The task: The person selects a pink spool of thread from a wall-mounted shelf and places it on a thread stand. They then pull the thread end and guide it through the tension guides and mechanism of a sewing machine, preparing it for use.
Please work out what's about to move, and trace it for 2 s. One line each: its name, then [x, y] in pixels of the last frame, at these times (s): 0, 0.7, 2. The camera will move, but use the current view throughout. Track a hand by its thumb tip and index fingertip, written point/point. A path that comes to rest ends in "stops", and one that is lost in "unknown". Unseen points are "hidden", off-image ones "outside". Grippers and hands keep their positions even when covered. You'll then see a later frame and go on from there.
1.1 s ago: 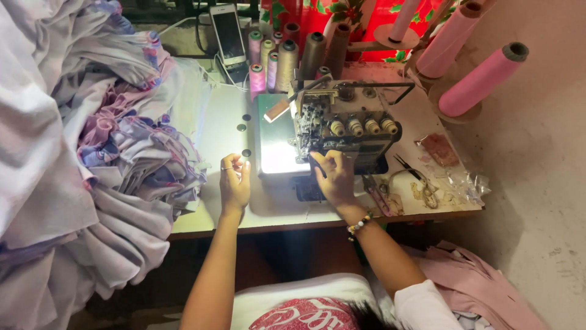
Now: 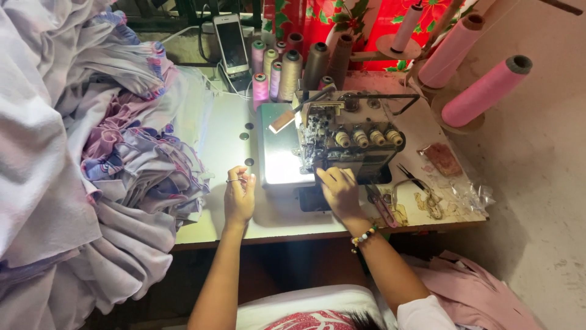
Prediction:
thin sewing thread: [251, 173] [251, 172] [273, 159]
left hand: [251, 176]/[245, 170] [252, 174]/[247, 170] [272, 162]/[272, 160]
right hand: [322, 181]/[317, 172] [407, 134]/[408, 124] [358, 99]/[359, 117]

